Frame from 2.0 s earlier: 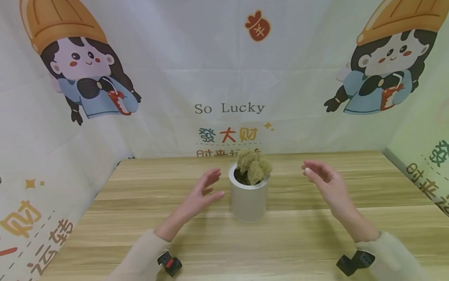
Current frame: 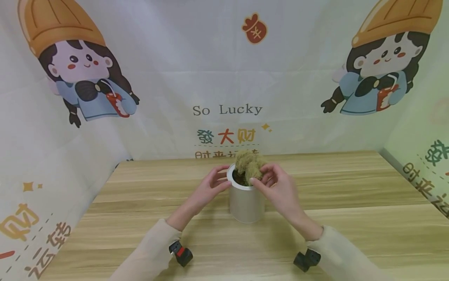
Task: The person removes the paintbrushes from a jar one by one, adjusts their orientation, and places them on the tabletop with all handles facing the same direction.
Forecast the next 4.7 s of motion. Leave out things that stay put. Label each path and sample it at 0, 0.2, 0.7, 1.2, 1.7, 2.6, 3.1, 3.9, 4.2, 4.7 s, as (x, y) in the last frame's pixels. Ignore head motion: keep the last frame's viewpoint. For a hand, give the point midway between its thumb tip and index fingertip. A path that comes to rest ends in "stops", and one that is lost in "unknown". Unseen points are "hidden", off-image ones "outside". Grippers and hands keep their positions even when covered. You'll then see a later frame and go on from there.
right hand: (248, 174) (247, 173) (249, 173) (249, 173) (247, 173) (248, 170) (246, 175) (247, 165) (249, 162) (258, 155)

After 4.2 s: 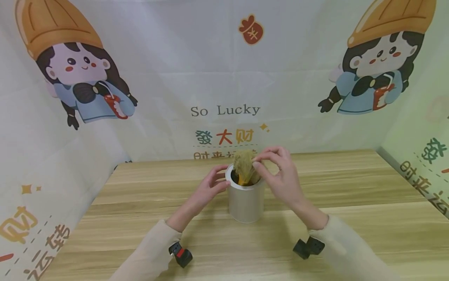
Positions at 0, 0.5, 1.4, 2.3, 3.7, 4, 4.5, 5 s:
medium paintbrush with yellow handle: (245, 173) (249, 171) (268, 154) (292, 174) (292, 206) (291, 206) (283, 207) (282, 208)
right hand: (247, 162) (256, 155) (287, 133) (299, 146) (281, 172) (281, 173) (273, 175) (273, 178)

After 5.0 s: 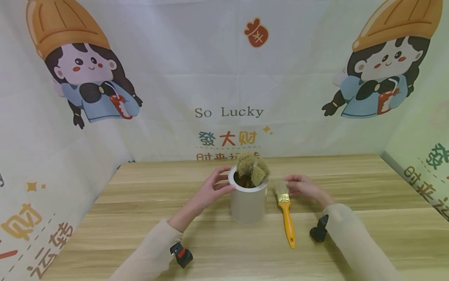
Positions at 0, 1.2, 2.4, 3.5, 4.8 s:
right hand: (275, 180) (277, 177) (265, 176) (250, 176) (247, 177)

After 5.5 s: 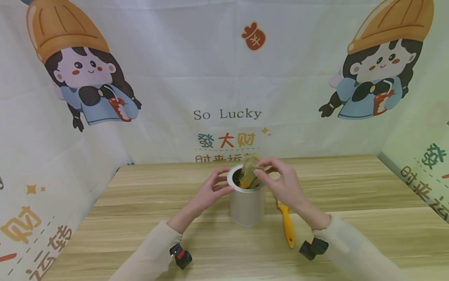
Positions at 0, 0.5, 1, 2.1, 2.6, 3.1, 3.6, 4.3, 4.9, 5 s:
narrow paintbrush with yellow handle: (248, 178) (253, 176) (261, 169) (291, 153) (303, 160) (312, 177) (313, 197) (311, 206) (309, 209) (309, 209)
right hand: (249, 168) (259, 160) (275, 151) (309, 134) (312, 135) (308, 146) (299, 160) (294, 170) (292, 176) (292, 177)

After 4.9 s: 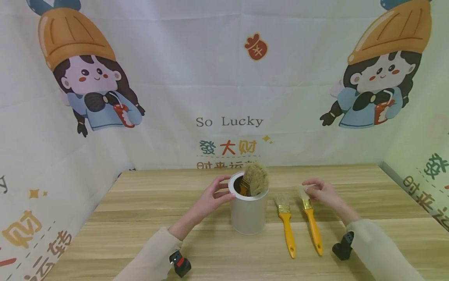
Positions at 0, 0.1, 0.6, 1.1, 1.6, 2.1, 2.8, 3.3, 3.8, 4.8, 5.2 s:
right hand: (293, 183) (293, 184) (291, 189) (292, 191) (292, 190) (287, 186) (277, 184) (265, 181) (252, 181) stops

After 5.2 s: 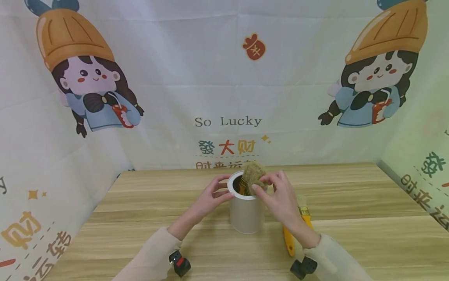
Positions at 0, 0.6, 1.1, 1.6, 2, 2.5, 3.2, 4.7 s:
wide paintbrush with yellow handle: (254, 181) (252, 183) (254, 184) (258, 180) (264, 175) (279, 166) (304, 165) (333, 198)
right hand: (248, 182) (250, 178) (257, 170) (265, 162) (274, 156) (293, 146) (312, 144) (315, 162)

